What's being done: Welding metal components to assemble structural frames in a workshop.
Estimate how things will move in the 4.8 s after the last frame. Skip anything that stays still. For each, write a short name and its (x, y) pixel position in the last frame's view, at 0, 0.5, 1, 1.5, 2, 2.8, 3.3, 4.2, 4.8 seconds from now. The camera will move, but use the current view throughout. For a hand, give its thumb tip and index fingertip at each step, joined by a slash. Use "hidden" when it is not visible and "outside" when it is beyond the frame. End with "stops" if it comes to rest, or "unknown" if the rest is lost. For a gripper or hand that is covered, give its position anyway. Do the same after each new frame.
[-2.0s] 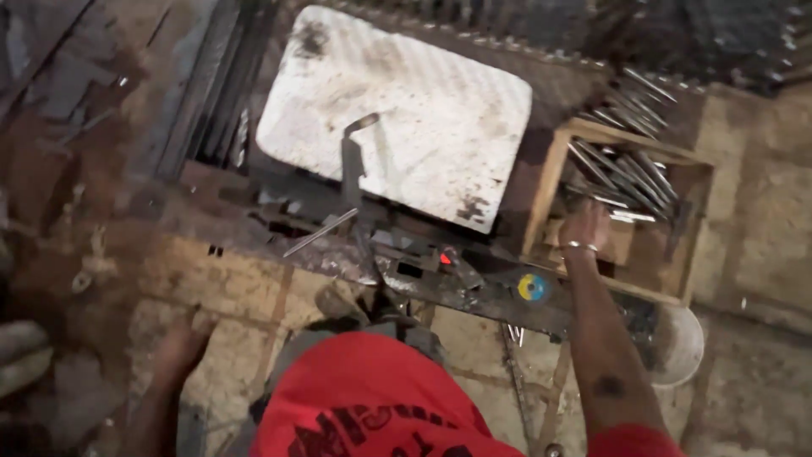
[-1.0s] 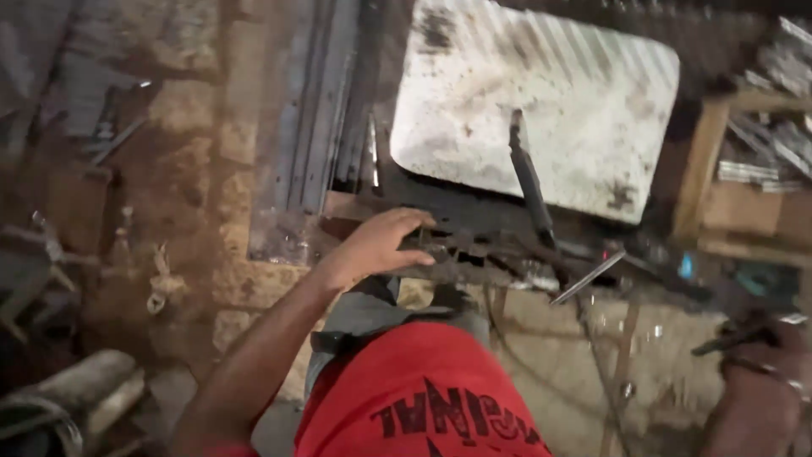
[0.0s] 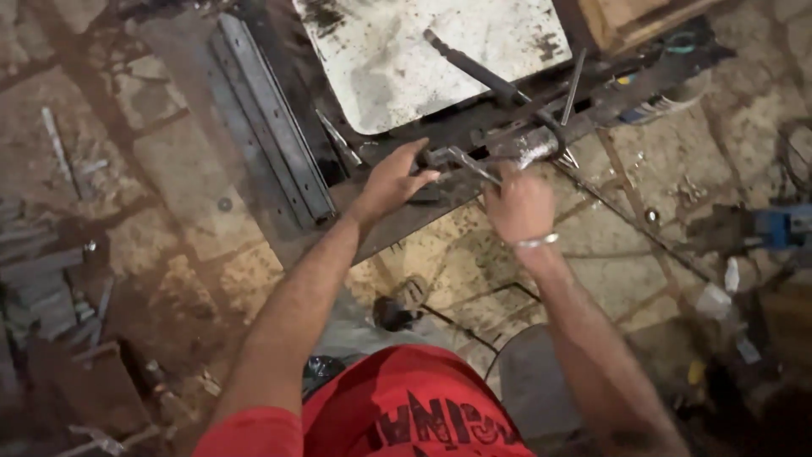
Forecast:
black MIG welding torch: (480, 72) (480, 72) (480, 72) (480, 72) (480, 72) (480, 72) (480, 72) (482, 51) (614, 280)
metal pin with flat plate: (475, 166) (431, 156) (430, 157) (431, 169) (438, 213) (437, 160) (430, 161) (422, 164) (423, 166)
left hand: (436, 176)/(423, 138) (427, 172)/(430, 153) (423, 169)/(430, 158) (436, 172)/(428, 148) (432, 167)/(432, 149) (431, 176)/(426, 152) (428, 172)/(424, 150) (408, 153)/(419, 157) (432, 182)/(421, 157)
right hand: (486, 185)/(497, 171) (435, 160)/(451, 156) (430, 150)/(445, 147) (411, 212)/(413, 197) (432, 208)/(457, 208) (429, 163)/(455, 150) (560, 147)/(566, 146) (488, 71)/(479, 58) (622, 289)/(590, 285)

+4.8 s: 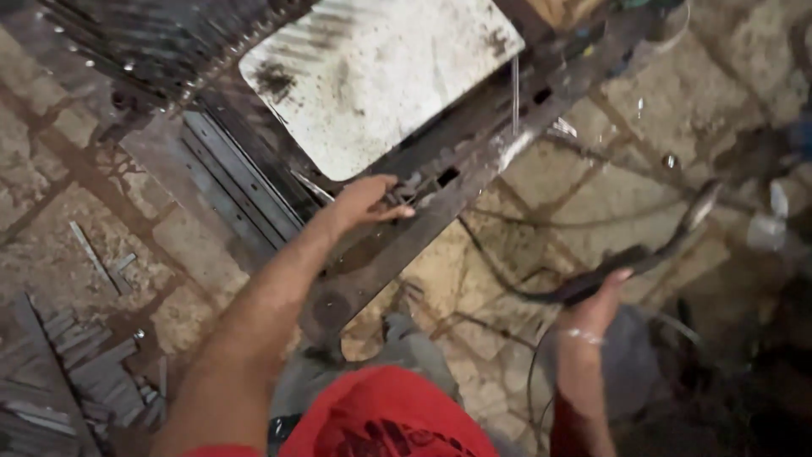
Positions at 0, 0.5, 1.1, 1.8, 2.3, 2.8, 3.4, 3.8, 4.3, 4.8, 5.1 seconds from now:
black MIG welding torch: (622, 263) (456, 356) (363, 323) (364, 266) (365, 262) (365, 262) (375, 302) (350, 328) (308, 316) (275, 204) (307, 198)
metal pin with flat plate: (397, 199) (412, 197) (412, 201) (417, 203) (422, 203) (422, 204) (421, 201) (401, 199) stops
left hand: (409, 213)/(394, 190) (409, 219)/(407, 194) (405, 215)/(404, 191) (401, 216)/(406, 191) (402, 215)/(405, 197) (404, 214)/(405, 195) (402, 215)/(404, 194) (390, 218)/(391, 192) (307, 354)/(288, 362) (274, 212)/(248, 234) (305, 198)/(277, 207)
right hand: (630, 272)/(598, 273) (443, 371)/(445, 365) (355, 339)/(371, 332) (357, 271)/(370, 279) (356, 270)/(363, 282) (355, 270)/(364, 279) (365, 316)/(373, 310) (334, 351)/(354, 344) (315, 350)/(338, 349) (243, 243)/(283, 238) (265, 217)/(300, 227)

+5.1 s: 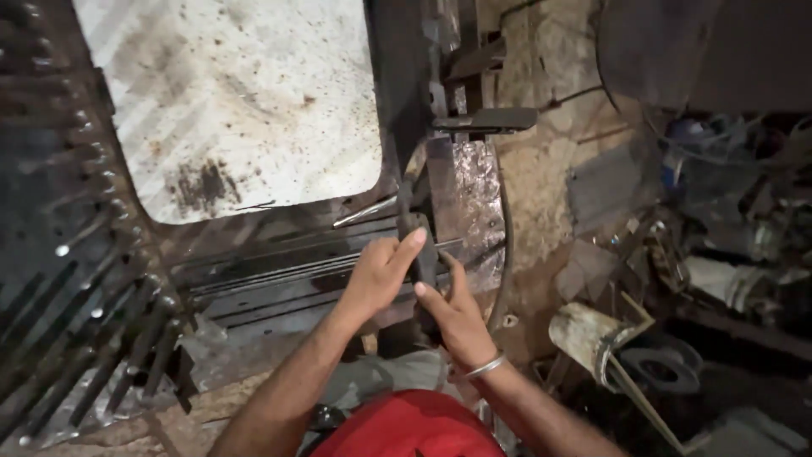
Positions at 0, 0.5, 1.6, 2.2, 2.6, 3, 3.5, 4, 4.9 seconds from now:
black MIG welding torch: (415, 232) (404, 206) (409, 198) (412, 203) (409, 206) (413, 206) (416, 206) (422, 210) (442, 219)
left hand: (420, 235)/(395, 267) (406, 198)/(395, 233) (409, 192)/(408, 215) (412, 197)/(401, 224) (413, 201)/(402, 233) (415, 223)/(418, 207) (415, 199)/(415, 220) (428, 219)/(433, 205) (447, 210)/(445, 228)
right hand: (420, 288)/(433, 255) (401, 253)/(420, 227) (408, 241)/(420, 225) (410, 248)/(426, 224) (411, 254)/(425, 229) (415, 250)/(429, 228) (418, 250)/(429, 226) (429, 252)/(437, 230) (458, 258)/(461, 229)

